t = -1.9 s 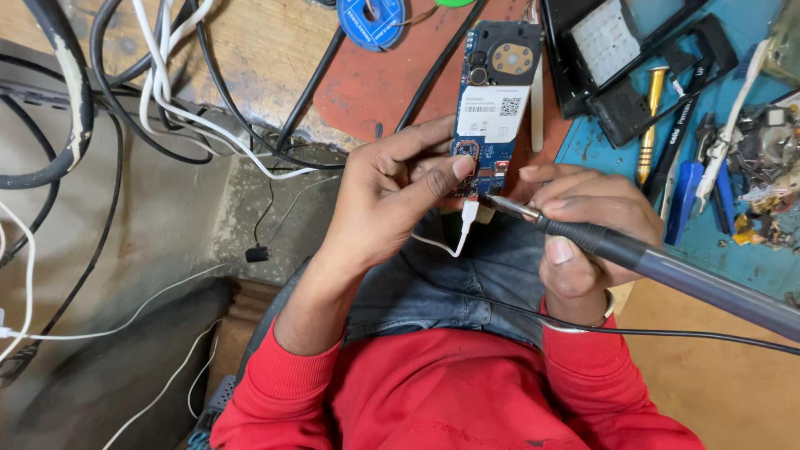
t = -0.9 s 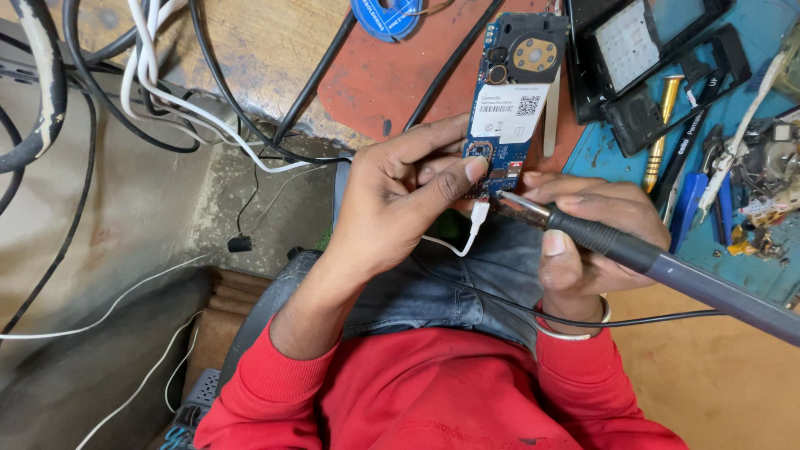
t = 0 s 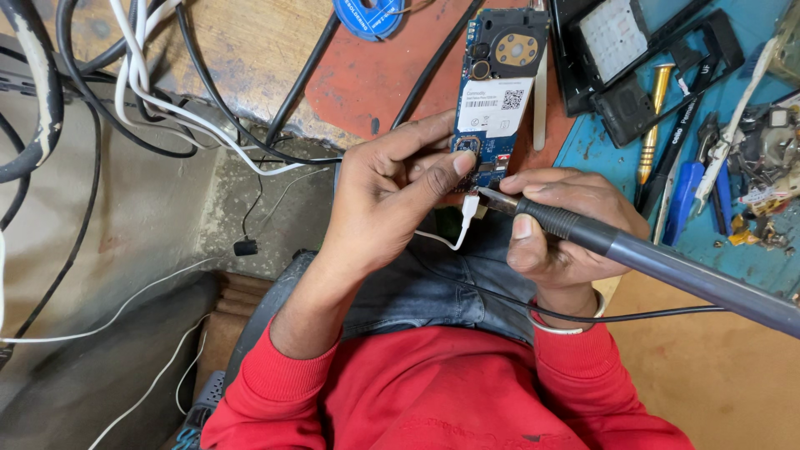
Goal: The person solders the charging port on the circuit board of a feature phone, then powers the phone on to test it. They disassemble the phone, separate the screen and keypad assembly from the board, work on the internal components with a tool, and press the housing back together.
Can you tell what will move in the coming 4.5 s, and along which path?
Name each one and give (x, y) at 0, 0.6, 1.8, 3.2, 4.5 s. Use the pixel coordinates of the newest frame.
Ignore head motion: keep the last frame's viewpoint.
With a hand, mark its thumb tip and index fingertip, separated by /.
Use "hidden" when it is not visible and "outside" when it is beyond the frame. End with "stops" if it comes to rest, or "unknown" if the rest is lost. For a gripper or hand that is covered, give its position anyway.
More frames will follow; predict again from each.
grey soldering iron: (638, 254) (644, 258) (645, 258) (658, 259) (658, 259)
left hand: (460, 162)/(468, 115) (465, 165)/(475, 114) (462, 164)/(472, 114) (475, 170)/(484, 121) (473, 169)/(481, 121)
right hand: (521, 211)/(544, 188) (526, 215)/(550, 191) (522, 216)/(547, 192) (537, 219)/(554, 196) (531, 216)/(548, 190)

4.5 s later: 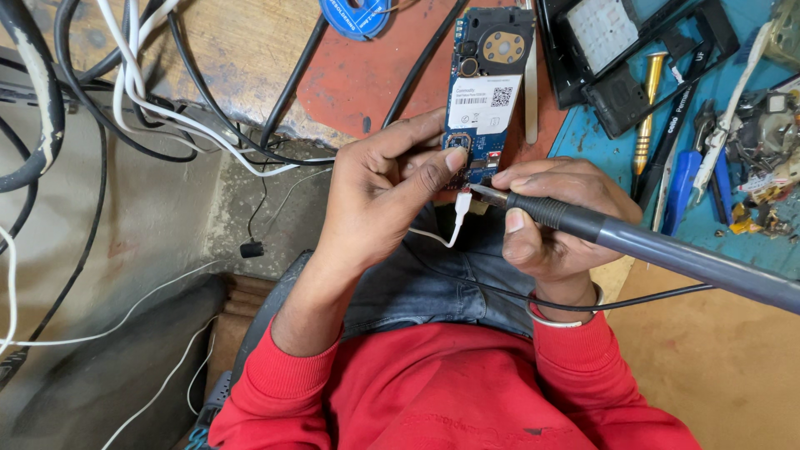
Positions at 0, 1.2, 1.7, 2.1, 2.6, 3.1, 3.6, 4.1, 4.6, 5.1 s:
blue feature phone circuit board: (485, 99) (475, 104) (466, 109) (446, 121) (422, 134) (461, 97) (470, 80) (467, 79) (475, 83) (474, 84)
grey soldering iron: (631, 240) (631, 261) (623, 268) (600, 288) (574, 303) (632, 234) (704, 215) (679, 260) (671, 262) (666, 262)
white charging cable: (449, 244) (437, 259) (429, 264) (410, 278) (387, 287) (438, 235) (448, 229) (439, 244) (436, 249) (436, 251)
left hand: (454, 158)/(462, 112) (446, 166)/(452, 116) (435, 170)/(442, 119) (413, 185)/(421, 132) (383, 201)/(396, 148) (438, 143)/(448, 104) (450, 129)/(459, 87) (437, 138)/(448, 87) (444, 147)/(454, 96) (444, 147)/(455, 95)
right hand: (510, 202)/(527, 177) (502, 217)/(520, 193) (489, 229)/(510, 197) (466, 245)/(489, 214) (439, 243)/(459, 215) (477, 197)/(499, 164) (607, 176)/(619, 147) (535, 204)/(544, 177) (507, 206)/(520, 180) (500, 212)/(515, 179)

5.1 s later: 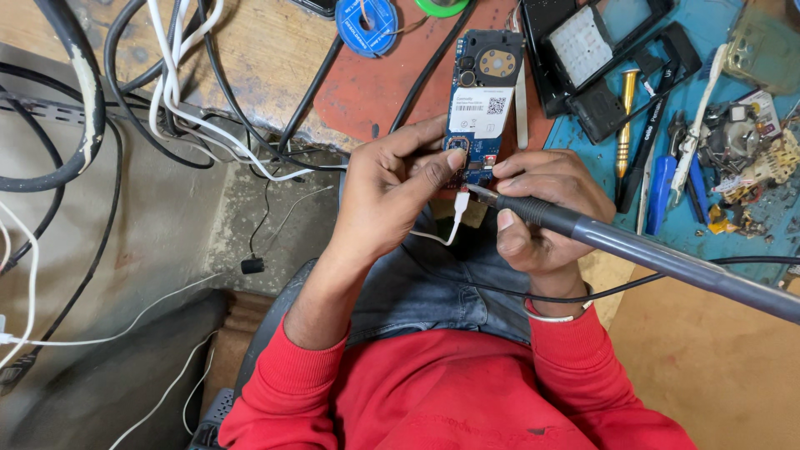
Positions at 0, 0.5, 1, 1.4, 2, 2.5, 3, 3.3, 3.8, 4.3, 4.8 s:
grey soldering iron: (628, 246) (627, 240) (627, 241) (638, 241) (633, 255) (617, 263) (618, 269) stops
right hand: (499, 207)/(512, 183) (503, 198)/(513, 179) (499, 202)/(513, 181) (523, 208)/(533, 181) (514, 206)/(533, 186) (508, 214)/(529, 192) stops

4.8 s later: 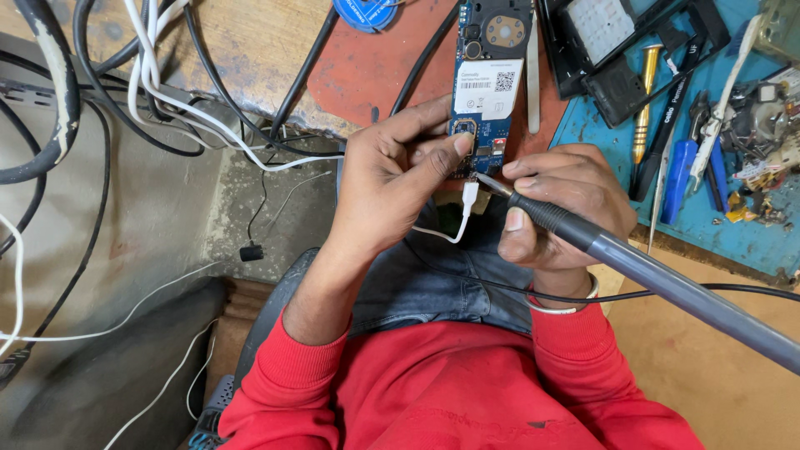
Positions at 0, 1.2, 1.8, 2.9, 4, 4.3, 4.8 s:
grey soldering iron: (629, 262) (643, 257) (631, 264) (643, 212) stops
white charging cable: (455, 240) (454, 223) (454, 224) (452, 230) stops
right hand: (511, 205)/(537, 182) (513, 195)/(535, 176) (507, 195)/(528, 176) (511, 180)/(530, 158) (507, 182)/(528, 159) stops

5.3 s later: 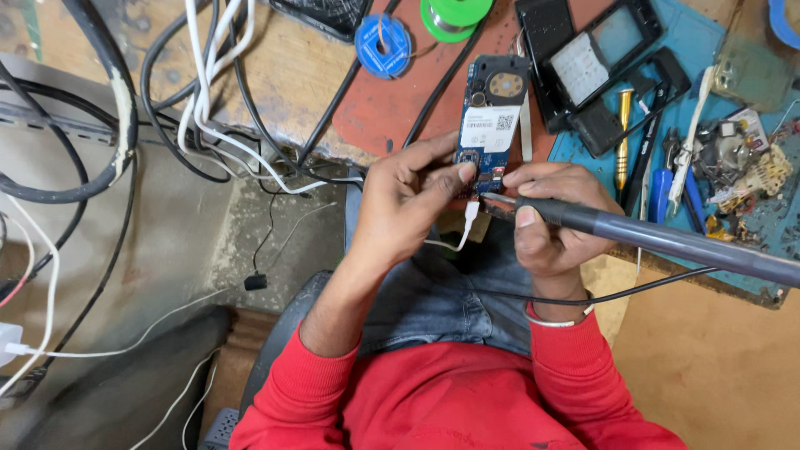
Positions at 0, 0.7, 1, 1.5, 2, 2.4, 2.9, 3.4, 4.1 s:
blue feature phone circuit board: (490, 125) (486, 125) (485, 125) (486, 126) (486, 125) (486, 125) (485, 126) (486, 126) (467, 115)
grey soldering iron: (638, 234) (647, 245) (644, 245) (643, 247) (644, 248) (646, 249) (645, 248) (646, 251) (595, 242)
white charging cable: (458, 247) (456, 250) (454, 250) (455, 251) (455, 250) (456, 250) (455, 251) (456, 251) (459, 265)
left hand: (467, 170)/(475, 131) (464, 168)/(470, 130) (463, 169)/(470, 132) (462, 169)/(469, 131) (463, 169)/(467, 132) (463, 169)/(469, 132) (463, 170)/(470, 133) (464, 169)/(470, 132) (449, 162)/(452, 124)
right hand: (525, 205)/(533, 187) (537, 212)/(545, 189) (530, 215)/(542, 189) (530, 215)/(540, 191) (529, 213)/(541, 193) (532, 213)/(542, 192) (531, 211)/(543, 193) (530, 212)/(541, 191) (569, 192)/(602, 170)

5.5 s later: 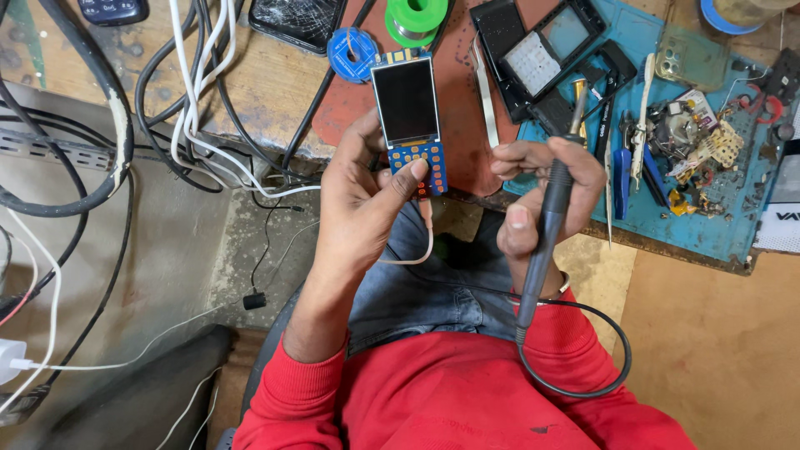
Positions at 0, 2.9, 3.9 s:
blue feature phone circuit board: (410, 122) (434, 169) (431, 172)
white charging cable: (428, 254) (434, 294) (433, 302)
left hand: (422, 166)/(399, 107) (440, 207)/(425, 147) (437, 213)/(421, 152)
right hand: (518, 202)/(565, 143) outside (792, 264)/(793, 251)

